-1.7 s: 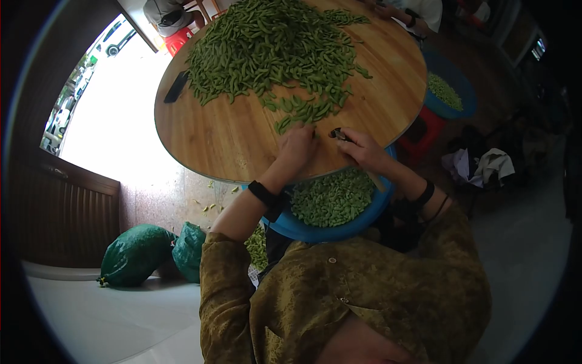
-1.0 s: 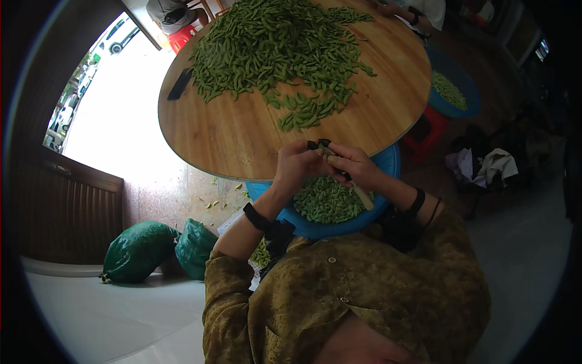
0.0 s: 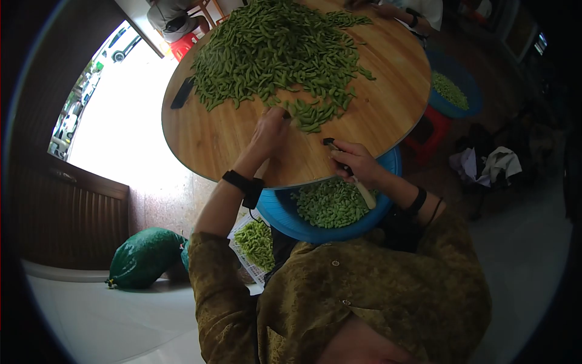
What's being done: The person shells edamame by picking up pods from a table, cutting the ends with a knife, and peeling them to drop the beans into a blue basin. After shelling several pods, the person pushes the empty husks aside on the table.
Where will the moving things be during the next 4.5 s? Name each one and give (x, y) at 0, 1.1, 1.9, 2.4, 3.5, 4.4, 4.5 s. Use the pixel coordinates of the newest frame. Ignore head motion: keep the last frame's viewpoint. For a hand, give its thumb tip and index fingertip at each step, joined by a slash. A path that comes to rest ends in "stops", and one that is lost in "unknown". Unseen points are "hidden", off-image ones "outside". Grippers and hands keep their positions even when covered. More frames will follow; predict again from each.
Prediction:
green edamame pod: (286, 115) (314, 141) (314, 147) (316, 148) (325, 156) (329, 163) (333, 164)
left hand: (288, 123)/(289, 116) (309, 147)/(312, 141) (304, 151)/(313, 143) (313, 158)/(304, 155) (319, 154)/(321, 153) (329, 165)/(337, 161) (331, 167)/(341, 163)
right hand: (334, 153)/(333, 158) (329, 151)/(317, 148) (331, 152)/(318, 153) (334, 152)/(321, 152) (340, 157)/(324, 151) (339, 173)/(334, 173) (342, 173)/(337, 173)

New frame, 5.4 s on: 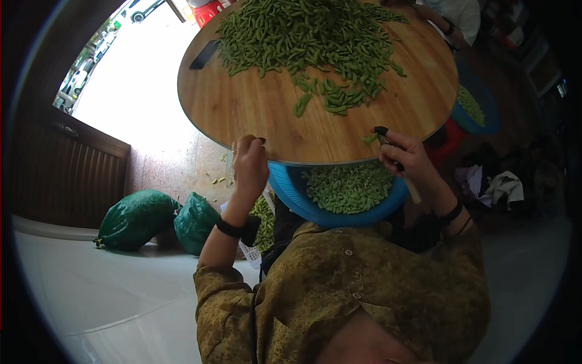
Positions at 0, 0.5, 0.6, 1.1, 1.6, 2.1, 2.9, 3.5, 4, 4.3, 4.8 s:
small knife with pale wooden handle: (401, 169) (366, 180) (363, 182) (366, 176) (373, 169) (373, 165) (379, 167) (380, 171) (369, 153) (373, 154) (378, 179)
green edamame pod: (369, 139) (328, 158) (321, 164) hidden hidden hidden hidden hidden hidden hidden hidden
green edamame pod: hidden hidden hidden hidden (306, 101) (345, 124) (351, 130) (352, 131) (351, 137) (349, 142) (334, 149)
left hand: (261, 150)/(263, 145) (319, 165)/(315, 154) (309, 170)/(305, 156) (256, 195)/(257, 188) (302, 112)/(298, 106) (339, 130)/(341, 126) (343, 132)/(346, 129) (348, 135)/(347, 139) (348, 129)/(356, 132) (346, 138)/(355, 139) (331, 156)/(330, 148)
right hand: (386, 150)/(374, 137) (344, 163)/(341, 172) (339, 163)/(325, 163) (340, 162)/(336, 165) (353, 146)/(343, 143) (359, 140)/(348, 139) (365, 140)/(350, 134) (367, 146)/(352, 141) (361, 151)/(359, 144) (363, 155)/(360, 149) (361, 160)/(348, 151)

